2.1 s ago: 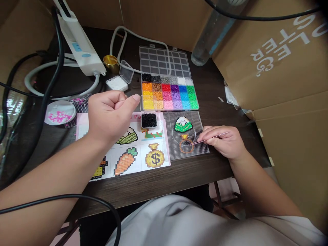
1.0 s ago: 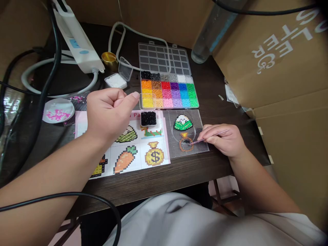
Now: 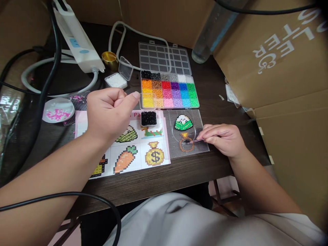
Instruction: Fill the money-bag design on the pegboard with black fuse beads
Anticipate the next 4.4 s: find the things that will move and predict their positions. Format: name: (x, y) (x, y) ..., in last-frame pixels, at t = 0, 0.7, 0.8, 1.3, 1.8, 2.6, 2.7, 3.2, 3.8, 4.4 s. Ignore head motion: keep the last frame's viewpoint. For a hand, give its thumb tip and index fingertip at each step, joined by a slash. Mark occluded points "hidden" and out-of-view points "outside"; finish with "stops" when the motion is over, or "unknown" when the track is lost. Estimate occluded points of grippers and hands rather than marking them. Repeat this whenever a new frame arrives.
pink tweezers: (208, 137) (209, 138) (208, 138) (208, 136) (214, 125) (211, 83) (192, 94) (174, 111) (171, 112) (170, 112)
left hand: (136, 99)/(118, 115) (136, 99)/(118, 115) (136, 99)/(118, 115) (137, 98)/(118, 115) (136, 98)/(114, 114) (135, 97)/(111, 112) stops
right hand: (204, 140)/(202, 139) (203, 141)/(202, 140) (203, 141)/(202, 140) (209, 137)/(207, 136) (220, 125)/(218, 122) (200, 89)/(200, 81) (183, 97)/(180, 94) (166, 113)/(161, 113) (164, 114)/(160, 114) (163, 115)/(159, 115)

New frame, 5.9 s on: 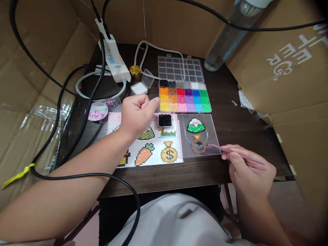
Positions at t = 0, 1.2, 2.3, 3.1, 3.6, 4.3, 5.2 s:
pink tweezers: (235, 154) (225, 152) (224, 152) (243, 137) (190, 109) (183, 115) (227, 113)
right hand: (230, 151)/(229, 152) (219, 152)/(217, 150) (219, 151)/(217, 149) (231, 134)/(231, 130) (184, 110)/(181, 110) (177, 117)/(173, 117) (214, 117)/(211, 117)

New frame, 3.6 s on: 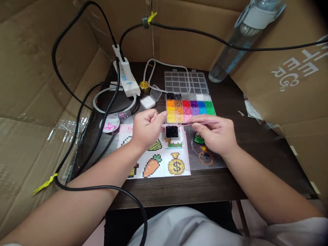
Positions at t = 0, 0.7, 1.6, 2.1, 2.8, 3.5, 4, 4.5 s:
pink tweezers: (197, 122) (191, 127) (235, 128) (226, 150) stops
right hand: (192, 123)/(188, 123) (185, 129)/(181, 129) (222, 131)/(219, 131) (221, 152)/(218, 152) stops

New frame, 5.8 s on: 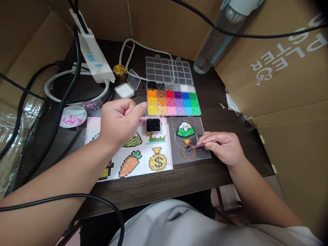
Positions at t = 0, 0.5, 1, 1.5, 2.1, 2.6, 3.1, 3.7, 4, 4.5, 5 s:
pink tweezers: (208, 143) (207, 144) (207, 144) (208, 143) (209, 144) (209, 143) (213, 127) (175, 120) stops
right hand: (203, 145)/(200, 144) (202, 146)/(199, 147) (203, 145)/(200, 146) (203, 145)/(201, 145) (204, 145)/(202, 146) (204, 145)/(202, 146) (207, 129)/(205, 127) (168, 122)/(164, 123) stops

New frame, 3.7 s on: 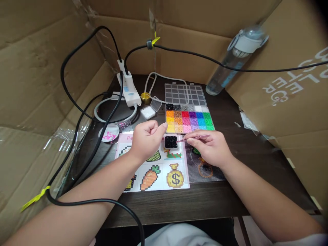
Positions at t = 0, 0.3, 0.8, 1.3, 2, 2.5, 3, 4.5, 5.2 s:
pink tweezers: (194, 137) (193, 137) (192, 138) (193, 138) (228, 129) (244, 172) (235, 174) stops
right hand: (187, 139)/(183, 140) (188, 138)/(184, 139) (187, 139)/(183, 139) (186, 139)/(182, 140) (220, 126)/(219, 125) (239, 171)/(240, 170) (229, 173)/(227, 171) (227, 173)/(225, 172) (227, 172)/(223, 171)

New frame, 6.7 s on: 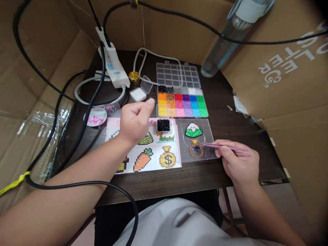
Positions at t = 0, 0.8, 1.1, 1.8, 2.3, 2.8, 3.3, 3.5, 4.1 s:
pink tweezers: (224, 147) (186, 116) (186, 116) (183, 117) (192, 113) (223, 138) (217, 145) stops
left hand: (153, 98)/(140, 120) (154, 104)/(142, 121) (154, 105)/(143, 123) (156, 105)/(144, 123) (155, 105)/(142, 123) (157, 105)/(148, 123) stops
right hand: (220, 146)/(218, 144) (181, 118)/(177, 117) (180, 118)/(176, 119) (178, 118)/(174, 118) (185, 115)/(182, 114) (220, 138)/(218, 138) (212, 146)/(209, 147) stops

